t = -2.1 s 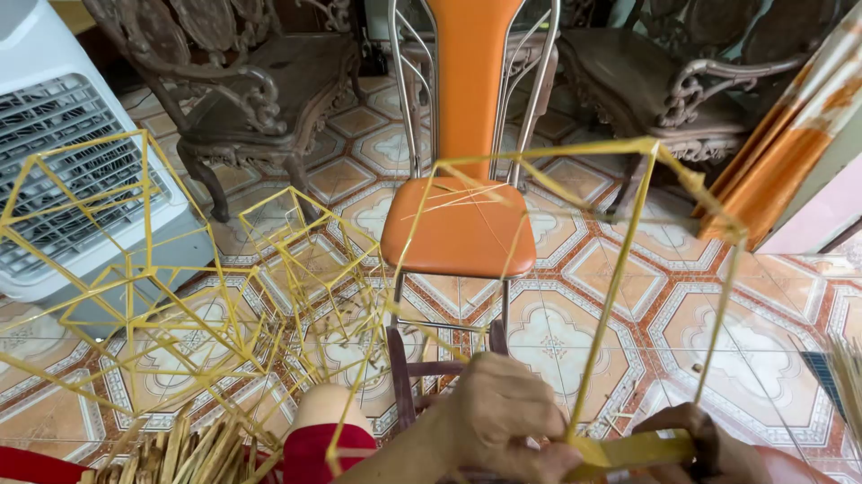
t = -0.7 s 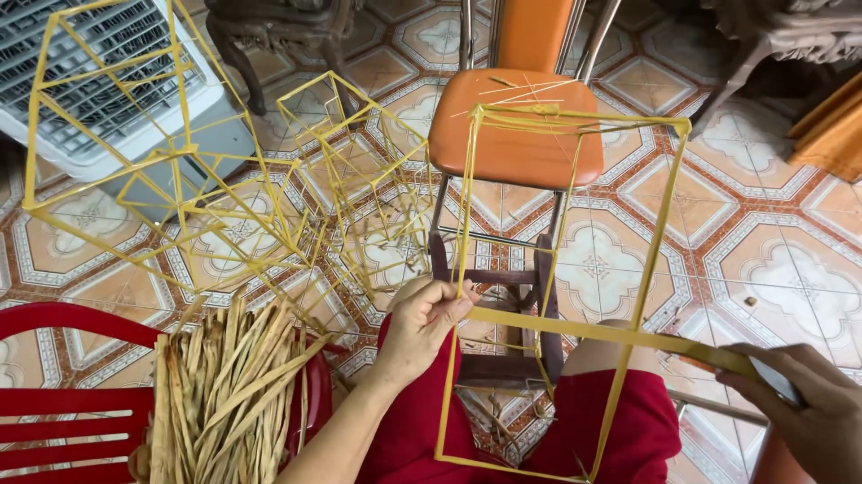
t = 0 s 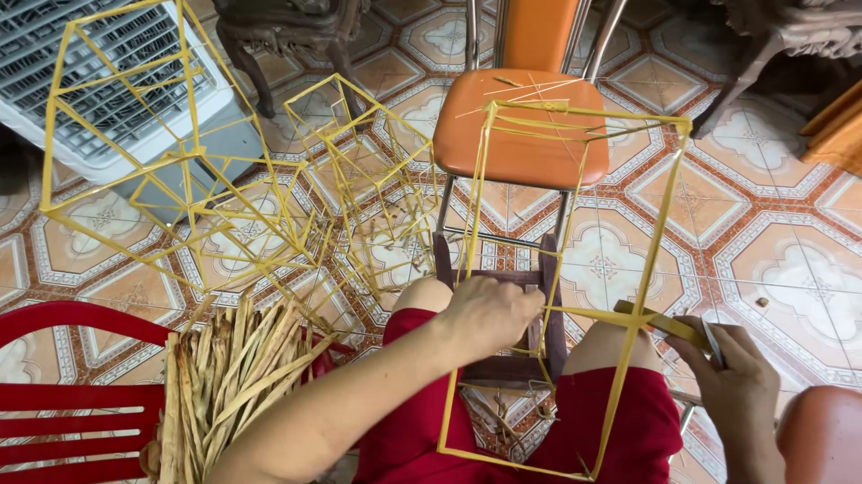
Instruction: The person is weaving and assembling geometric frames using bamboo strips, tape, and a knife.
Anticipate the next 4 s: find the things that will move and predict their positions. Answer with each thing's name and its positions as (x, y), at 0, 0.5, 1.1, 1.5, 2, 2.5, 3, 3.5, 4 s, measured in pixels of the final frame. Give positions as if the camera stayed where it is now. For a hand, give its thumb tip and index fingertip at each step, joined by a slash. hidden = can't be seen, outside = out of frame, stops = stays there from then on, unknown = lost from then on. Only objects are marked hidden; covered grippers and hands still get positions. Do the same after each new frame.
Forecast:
yellow rectangular box frame: (559, 289) (567, 288) (557, 278) (545, 276) (540, 276) (545, 283) (545, 283) (545, 283) (555, 296)
roll of yellow tape: (667, 327) (669, 327) (680, 342) (700, 343) (705, 345) (815, 259) (566, 312) (597, 379) (696, 410)
black-handled knife: (714, 347) (717, 355) (728, 371) (715, 428) (647, 386) (677, 368) (703, 348) (689, 381) (811, 444)
left hand: (534, 310)/(524, 311) (615, 326)/(607, 323) (675, 330)/(675, 315) (660, 319)/(678, 315) (647, 322)/(677, 327) (712, 299)/(752, 279) (526, 372)/(539, 339) (521, 363)/(539, 337) (465, 303)/(471, 285)
right hand: (673, 343)/(688, 320) (675, 341)/(691, 319) (685, 357)/(706, 332) (684, 408)/(675, 387) (622, 404)/(621, 401) (653, 345)/(640, 342) (659, 338)/(653, 316) (626, 393)/(620, 380) (736, 435)/(727, 418)

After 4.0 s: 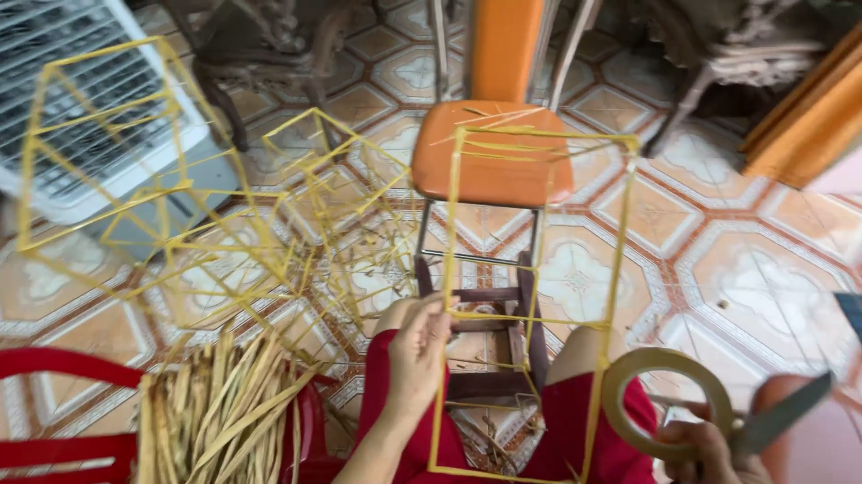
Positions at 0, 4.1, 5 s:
yellow rectangular box frame: (529, 302) (528, 313) (487, 302)
roll of yellow tape: (667, 403) (489, 163) (489, 163)
black-handled knife: (768, 423) (517, 161) (517, 161)
right hand: (704, 423)/(694, 409) (556, 346)/(551, 336) (534, 343)/(532, 349)

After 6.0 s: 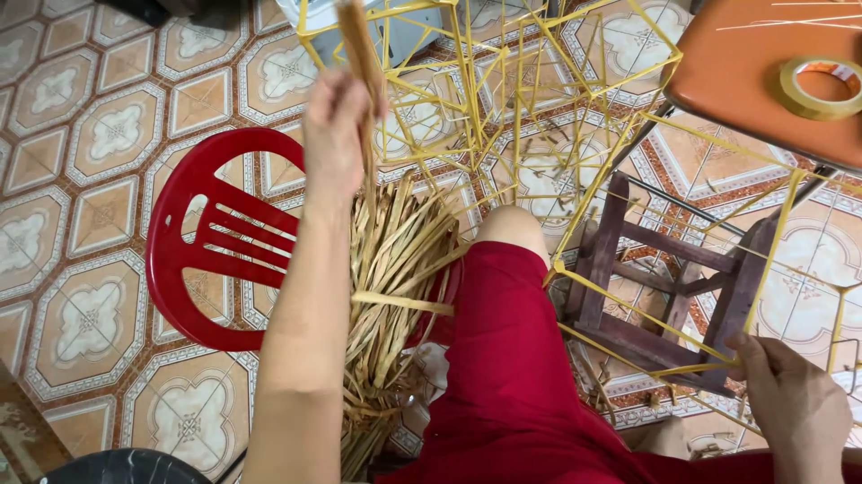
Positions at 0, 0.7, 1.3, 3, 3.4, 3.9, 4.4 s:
yellow rectangular box frame: (714, 262) (786, 297) stops
flat dried fibre strip: (364, 94) (618, 342) (588, 359) (594, 234) (503, 239) (436, 263) (673, 359)
left hand: (361, 85)/(368, 77) (781, 357)/(788, 337) (814, 365)/(804, 350) (419, 111)/(429, 109) (330, 83)/(342, 83) (293, 79)/(298, 89) (719, 223)/(736, 220)
right hand: (741, 337)/(738, 348) outside (801, 366)/(809, 350) unknown

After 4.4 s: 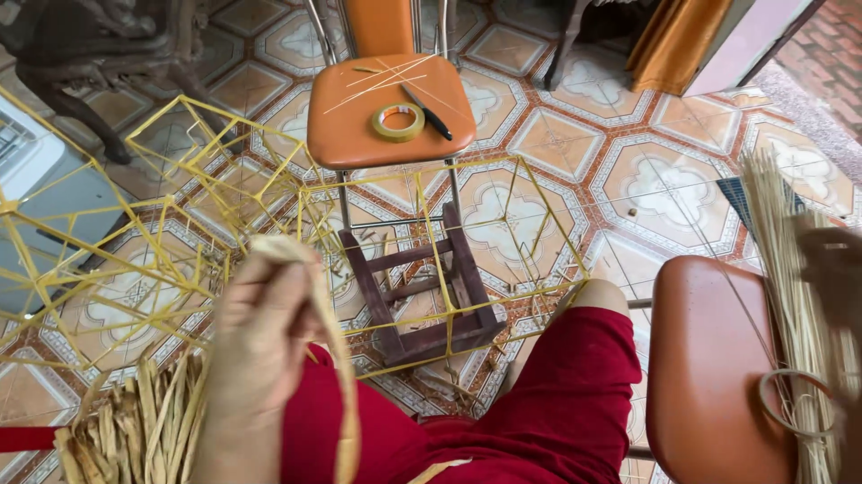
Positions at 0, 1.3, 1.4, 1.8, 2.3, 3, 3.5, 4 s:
flat dried fibre strip: (343, 376) (523, 400) (529, 400) (398, 367) (354, 353) (365, 362) (365, 303) (345, 223)
left hand: (297, 272)/(305, 263) (299, 324)/(323, 335) (297, 324)/(323, 334) (287, 325)/(313, 332) (302, 344)/(312, 333) (286, 370)/(291, 352) (301, 364)/(299, 347) (309, 349)/(302, 353)

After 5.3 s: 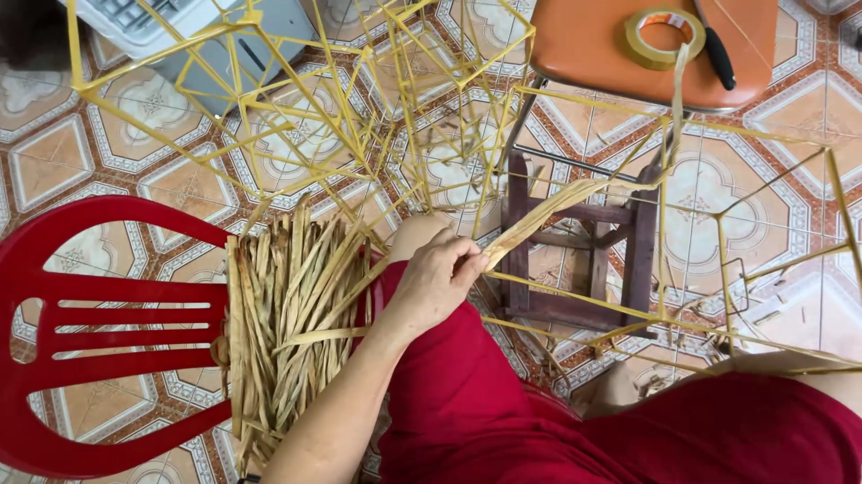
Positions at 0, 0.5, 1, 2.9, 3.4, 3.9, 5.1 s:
yellow rectangular box frame: (667, 239) (647, 230) (648, 217) (604, 220) (598, 220) (601, 207) (628, 220)
flat dried fibre strip: (593, 188) (573, 173) (583, 156) (553, 163) (556, 166) (559, 159) (598, 177)
left hand: (483, 258)/(475, 262) (470, 246)/(467, 244) (473, 237)/(468, 240) (453, 241)/(453, 244) (447, 242)/(447, 245) (443, 237)/(445, 240) (854, 426)/(852, 362)

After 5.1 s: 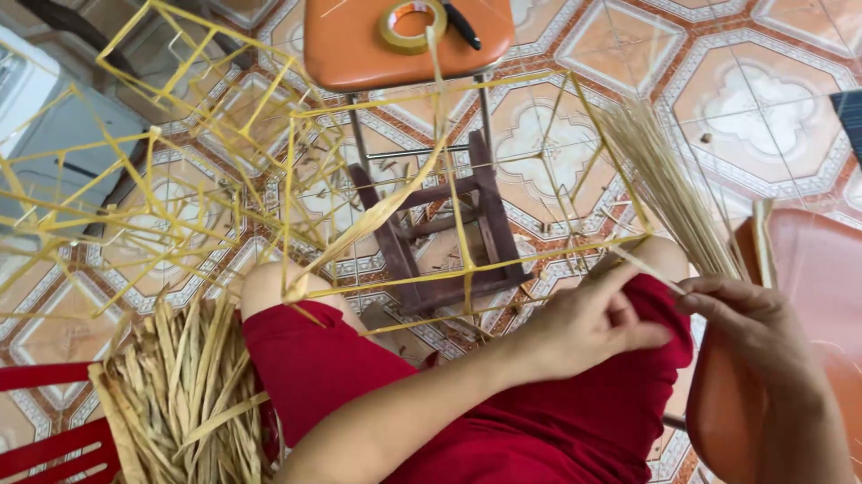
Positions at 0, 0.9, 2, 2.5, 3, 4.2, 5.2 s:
yellow rectangular box frame: (461, 202) (461, 202) (461, 202) (457, 220) (460, 221) (463, 216) (465, 211)
flat dried fibre strip: (400, 195) (400, 195) (400, 195) (454, 236) (403, 182) (430, 202) (456, 211)
single thin bamboo stick: (649, 272) (357, 198) (308, 237) (342, 235) (370, 232) (338, 264) (343, 302)
left hand: (652, 333)/(642, 276) (349, 170)/(387, 207) (266, 228)/(321, 231) (351, 314)/(337, 310) (327, 296)/(329, 289) (327, 301)/(319, 289) (332, 296)/(345, 290)
right hand: (697, 302)/(686, 291) (712, 294)/(773, 239) (462, 375)/(443, 345) unknown

